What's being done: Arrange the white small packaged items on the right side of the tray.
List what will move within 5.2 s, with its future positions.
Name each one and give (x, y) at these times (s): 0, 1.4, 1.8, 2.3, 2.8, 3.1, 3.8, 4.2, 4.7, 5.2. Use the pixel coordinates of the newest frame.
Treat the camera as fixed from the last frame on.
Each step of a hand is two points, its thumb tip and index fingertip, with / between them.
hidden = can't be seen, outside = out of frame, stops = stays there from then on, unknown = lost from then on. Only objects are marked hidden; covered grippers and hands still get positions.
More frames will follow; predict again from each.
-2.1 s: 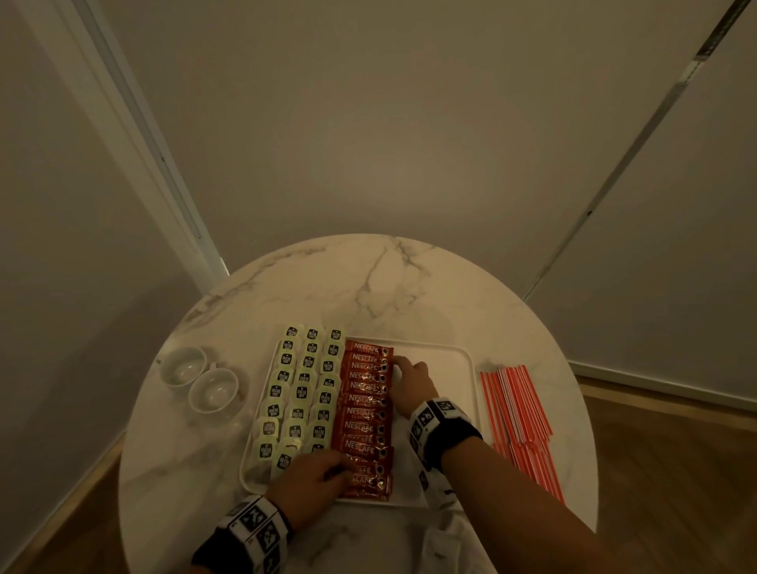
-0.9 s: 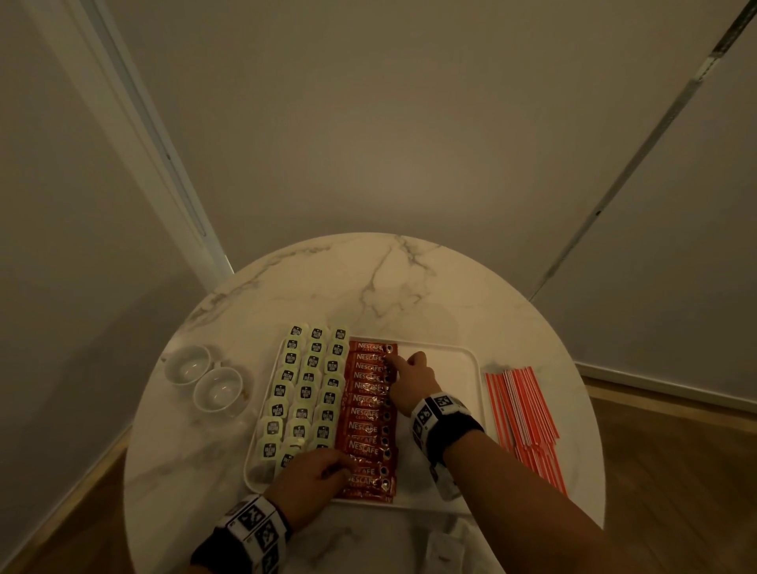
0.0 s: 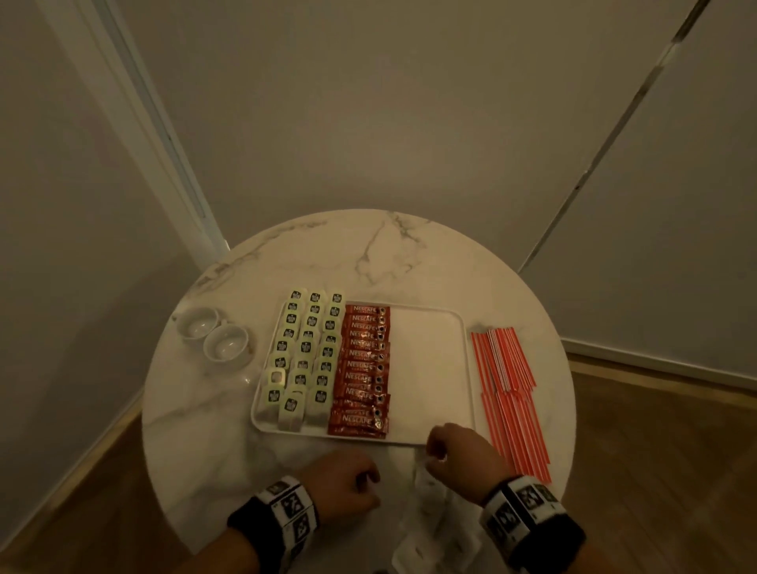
white sugar packet: hidden (412, 412) (396, 398) (401, 382) (393, 380) (392, 387) (396, 363) (399, 355) (398, 353) (411, 337)
white sugar packet: hidden (368, 410) (373, 387) (373, 388) hidden hidden hidden hidden hidden (345, 333)
left hand: (383, 499)/(381, 478) (380, 408)/(384, 385) (396, 379)/(398, 386) (407, 388)/(410, 387) (404, 387)/(396, 396) (398, 393)/(387, 397) (401, 354)/(401, 359) (397, 330)/(395, 349) (403, 359)/(402, 355) (368, 322)/(373, 332)
right hand: (426, 457)/(425, 453) (419, 414)/(422, 422) (405, 406)/(402, 399) (412, 358)/(411, 367) (402, 376)/(397, 398) (402, 397)/(402, 408) (410, 361)/(401, 378) (401, 360)/(402, 374) (409, 357)/(404, 364) (418, 338)/(418, 347)

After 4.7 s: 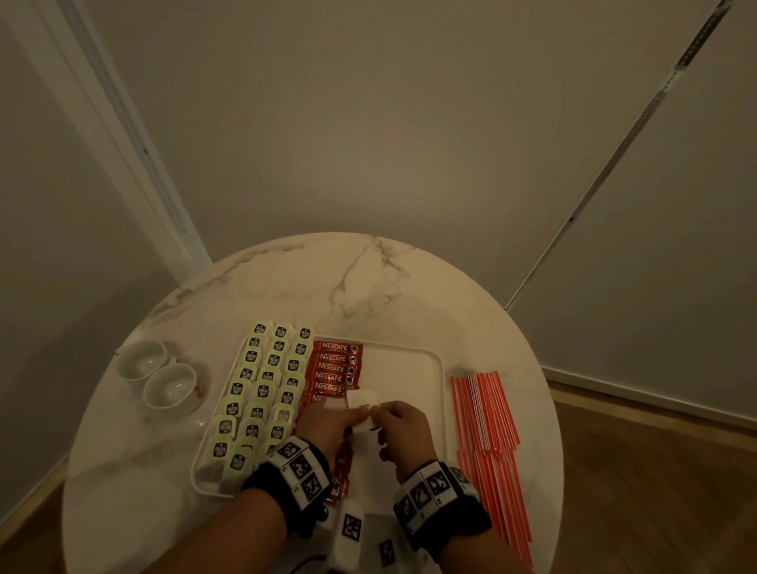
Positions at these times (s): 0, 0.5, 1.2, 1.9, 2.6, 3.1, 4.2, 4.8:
white sugar packet: (363, 405) (383, 382) (379, 378) (375, 362) stops
white sugar packet: hidden (304, 380) (296, 388) (284, 391) (280, 393) (308, 402) (364, 410) (364, 419)
left hand: (368, 412)/(368, 407) (330, 369)/(336, 380) (315, 379)/(327, 376) (303, 383)/(315, 378) (300, 385)/(313, 379) (316, 384)/(325, 381) (347, 384)/(356, 394) (365, 420)/(369, 412)
right hand: (376, 409)/(369, 417) (391, 383)/(389, 394) (382, 408)/(377, 373) (384, 372)/(374, 364) (385, 368)/(372, 359) (354, 379)/(350, 377) (372, 393)/(376, 412) (367, 397)/(373, 418)

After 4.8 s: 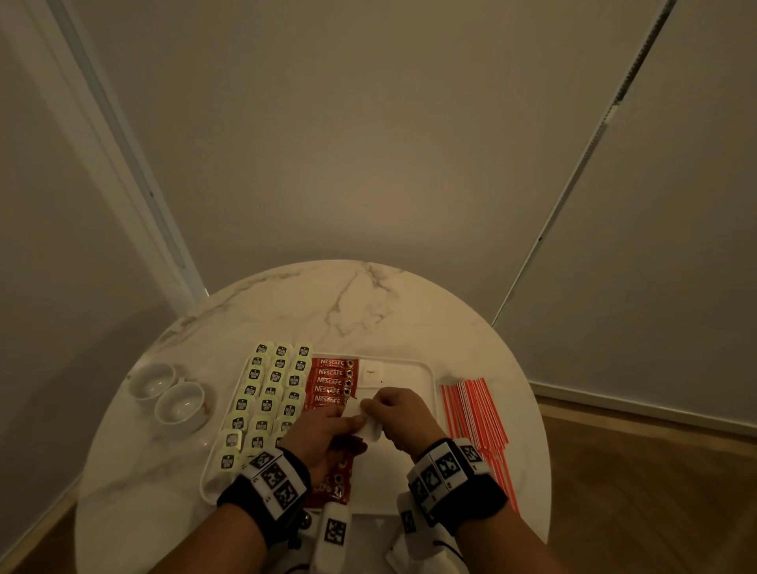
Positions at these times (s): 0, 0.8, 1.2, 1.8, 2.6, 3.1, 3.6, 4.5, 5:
white sugar packet: (362, 418) (372, 410) (394, 377) stops
left hand: (362, 420)/(366, 414) (352, 377)/(360, 402) (343, 398)/(350, 410) (365, 409)/(375, 401) (374, 401)/(384, 395) (401, 499)/(397, 502) (406, 535)/(398, 514) (368, 437)/(361, 443) (350, 417)/(350, 427)
right hand: (364, 399)/(370, 417) (387, 409)/(378, 419) (408, 376)/(399, 384) (402, 388)/(412, 385) (398, 388)/(403, 377) (399, 434)/(395, 437) (422, 495)/(419, 502) (378, 458)/(377, 469) (354, 441)/(350, 447)

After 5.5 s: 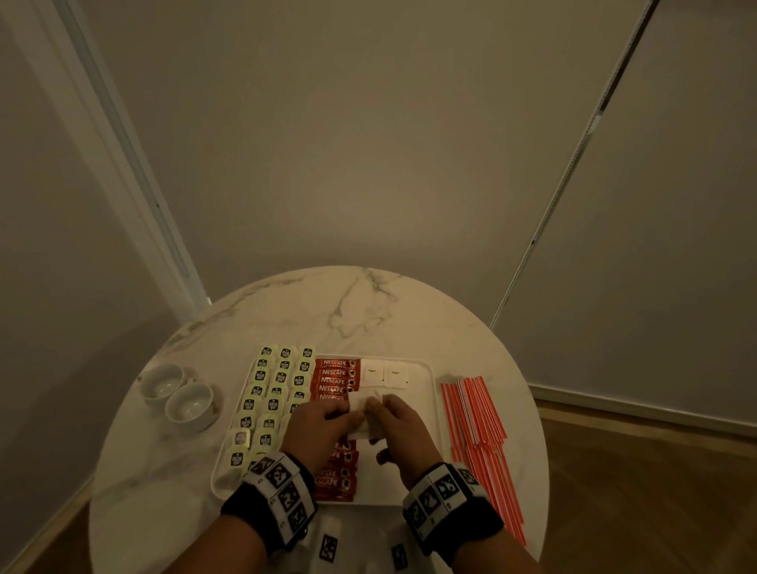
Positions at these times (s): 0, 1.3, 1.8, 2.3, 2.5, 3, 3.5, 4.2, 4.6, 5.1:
white sugar packet: (363, 412) (360, 413) (373, 406) (374, 400) stops
left hand: (362, 412)/(364, 414) (359, 406)/(360, 407) (342, 392)/(348, 398) (338, 401)/(345, 403) (338, 402)/(346, 403) (343, 405)/(352, 405) (366, 426)/(377, 420) (366, 422)/(380, 417) (379, 565)/(374, 526) (381, 541)/(377, 530)
right hand: (372, 400)/(363, 415) (367, 425)/(367, 426) (385, 423)/(386, 413) (387, 413)/(386, 405) (385, 413)/(384, 407) (383, 410)/(384, 408) (384, 410)/(386, 407) (385, 409)/(387, 407) (400, 436)/(397, 440) (393, 489)/(392, 494)

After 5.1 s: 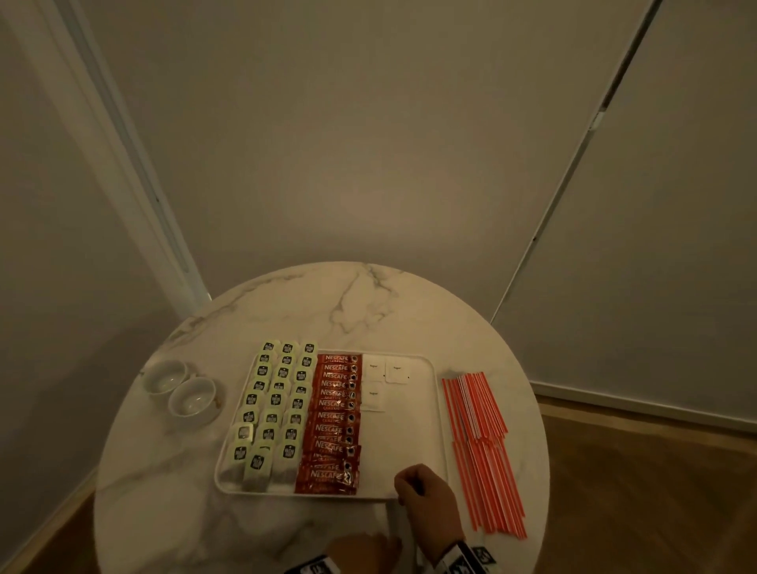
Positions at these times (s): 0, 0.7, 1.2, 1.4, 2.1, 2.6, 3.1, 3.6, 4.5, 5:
white sugar packet: hidden (371, 438) (376, 414) (370, 400) (371, 401) (370, 404) (378, 406) (380, 416) (403, 413) (400, 396)
white sugar packet: hidden (338, 428) (338, 431) (333, 407) (331, 402) (331, 398) (331, 398) (340, 400) hidden hidden
left hand: (384, 533)/(379, 523) (346, 424)/(352, 409) (367, 407)/(369, 405) (361, 407)/(361, 399) (353, 393)/(356, 401) (359, 395)/(355, 408) (364, 390)/(359, 390) (368, 402)/(366, 404) (378, 440)/(391, 418) (376, 428)/(378, 397)
right hand: (395, 482)/(394, 488) (379, 443)/(381, 439) (387, 420)/(385, 412) (390, 406)/(390, 383) (375, 417)/(374, 393) (377, 406)/(369, 398) (383, 400)/(365, 400) (387, 398)/(378, 410) (420, 421)/(414, 414) (406, 436)/(397, 406)

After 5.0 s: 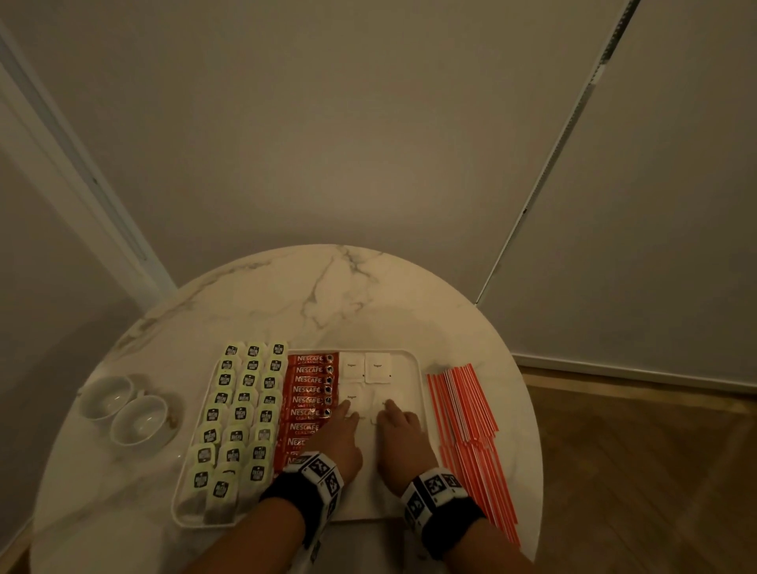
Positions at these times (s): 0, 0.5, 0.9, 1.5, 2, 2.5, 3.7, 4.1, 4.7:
white sugar packet: hidden hidden hidden hidden (337, 406) (348, 409) (338, 416) (338, 445) (359, 449)
left hand: (355, 438)/(357, 401) (355, 437)/(357, 401) (355, 438)/(357, 402) (350, 417)/(360, 399) (334, 391)/(344, 386) (339, 395)/(349, 396) (323, 417)/(331, 414) (348, 433)/(351, 426) (346, 449)/(352, 445)
right hand: (388, 445)/(378, 410) (385, 443)/(375, 400) (385, 440)/(377, 395) (378, 419)/(374, 396) (346, 415)/(352, 415) (348, 422)/(352, 410) (364, 416)/(362, 418) (351, 441)/(351, 459) (372, 447)/(379, 468)

